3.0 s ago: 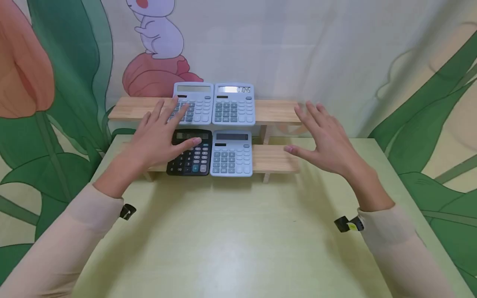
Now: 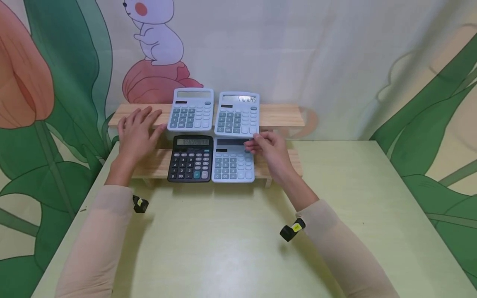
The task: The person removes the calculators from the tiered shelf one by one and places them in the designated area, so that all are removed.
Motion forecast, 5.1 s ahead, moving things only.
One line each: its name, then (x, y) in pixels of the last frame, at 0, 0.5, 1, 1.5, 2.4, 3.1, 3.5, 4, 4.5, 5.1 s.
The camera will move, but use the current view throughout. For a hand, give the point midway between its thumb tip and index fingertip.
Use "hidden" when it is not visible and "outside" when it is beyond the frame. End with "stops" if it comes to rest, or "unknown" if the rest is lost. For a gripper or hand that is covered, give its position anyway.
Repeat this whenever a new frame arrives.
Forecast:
light blue calculator: (238, 115) (238, 116) (248, 117) (297, 117) (321, 147) (318, 163) stops
right hand: (252, 137) (252, 133) (262, 134) (306, 136) (328, 159) (328, 169) (328, 169) (327, 170) stops

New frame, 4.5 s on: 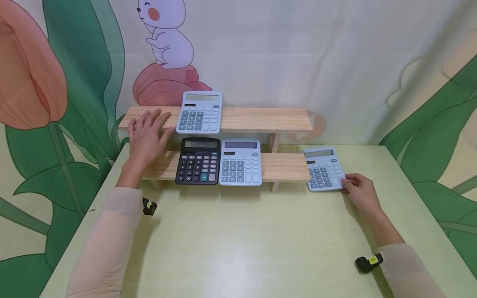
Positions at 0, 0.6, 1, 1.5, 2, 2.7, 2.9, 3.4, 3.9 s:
light blue calculator: (200, 113) (200, 113) (200, 113) (200, 113) (200, 113) (200, 113) (200, 113) (206, 125) (206, 124)
right hand: (334, 175) (333, 176) (332, 177) (308, 164) (245, 148) (215, 132) (215, 133) (221, 146) (220, 140)

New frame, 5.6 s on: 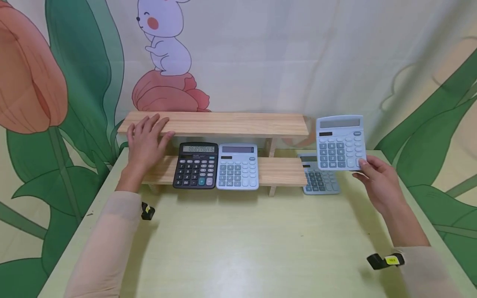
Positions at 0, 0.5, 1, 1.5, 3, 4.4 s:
light blue calculator: (341, 143) (362, 167) (361, 173) (359, 174) (357, 178) (357, 178)
right hand: (346, 158) (367, 177) (367, 182) (366, 182) (356, 174) (252, 186)

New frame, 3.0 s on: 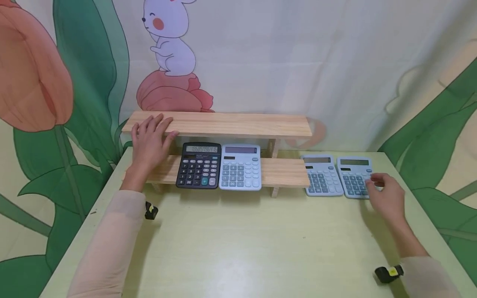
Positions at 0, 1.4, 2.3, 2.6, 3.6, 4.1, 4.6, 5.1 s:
light blue calculator: (241, 167) (240, 168) (242, 174) (242, 174) (273, 168) (314, 160) (340, 162) (350, 166)
right hand: (359, 176) (255, 187) (255, 193) (254, 187) (283, 180) (320, 172) (347, 172) (357, 175)

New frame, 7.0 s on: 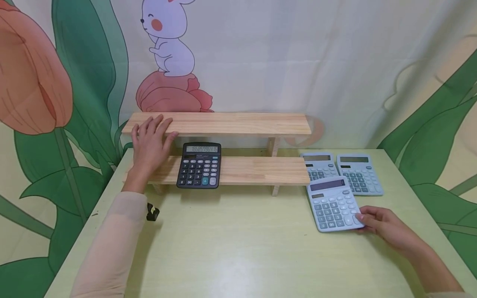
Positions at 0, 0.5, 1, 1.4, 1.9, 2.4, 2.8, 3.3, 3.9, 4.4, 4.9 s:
right hand: (345, 208) (345, 213) (344, 215) (344, 215) (344, 215) (344, 215) (342, 209) (320, 195) (285, 177) (250, 167) (234, 168)

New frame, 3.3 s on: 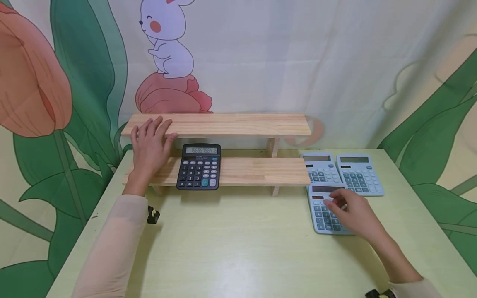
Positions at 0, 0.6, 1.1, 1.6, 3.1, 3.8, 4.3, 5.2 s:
black calculator: (199, 166) (199, 166) (199, 166) (199, 166) (198, 166) (202, 174) (202, 176) (201, 182)
right hand: (321, 196) (285, 178) (249, 168) (234, 169) (216, 186) (218, 196) (219, 197) (219, 188)

